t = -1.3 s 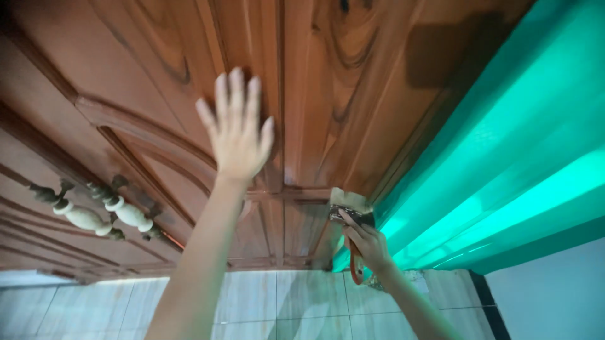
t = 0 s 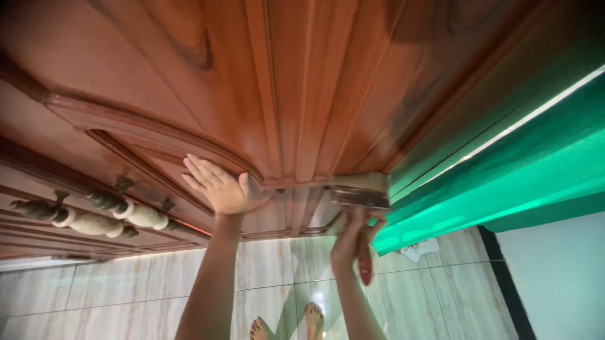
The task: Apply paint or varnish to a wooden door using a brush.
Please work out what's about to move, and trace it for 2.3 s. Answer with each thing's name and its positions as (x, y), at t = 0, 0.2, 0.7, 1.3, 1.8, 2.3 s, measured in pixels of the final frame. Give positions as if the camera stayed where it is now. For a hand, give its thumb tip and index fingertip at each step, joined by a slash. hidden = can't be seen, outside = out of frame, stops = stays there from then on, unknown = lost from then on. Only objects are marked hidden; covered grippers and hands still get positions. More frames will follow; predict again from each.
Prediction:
wide paintbrush with red handle: (361, 213) (353, 213) (379, 210) (376, 212) (329, 204) (315, 202)
left hand: (247, 172)/(202, 158) (250, 169)/(204, 157) (254, 166)/(207, 153) (263, 171)/(219, 153) (278, 163)/(241, 144) (278, 160)/(247, 140)
right hand: (361, 212)/(372, 214) (343, 209)/(359, 212) (378, 207)/(390, 209) (371, 210)/(383, 213) (318, 209)/(326, 205) (311, 205)/(317, 199)

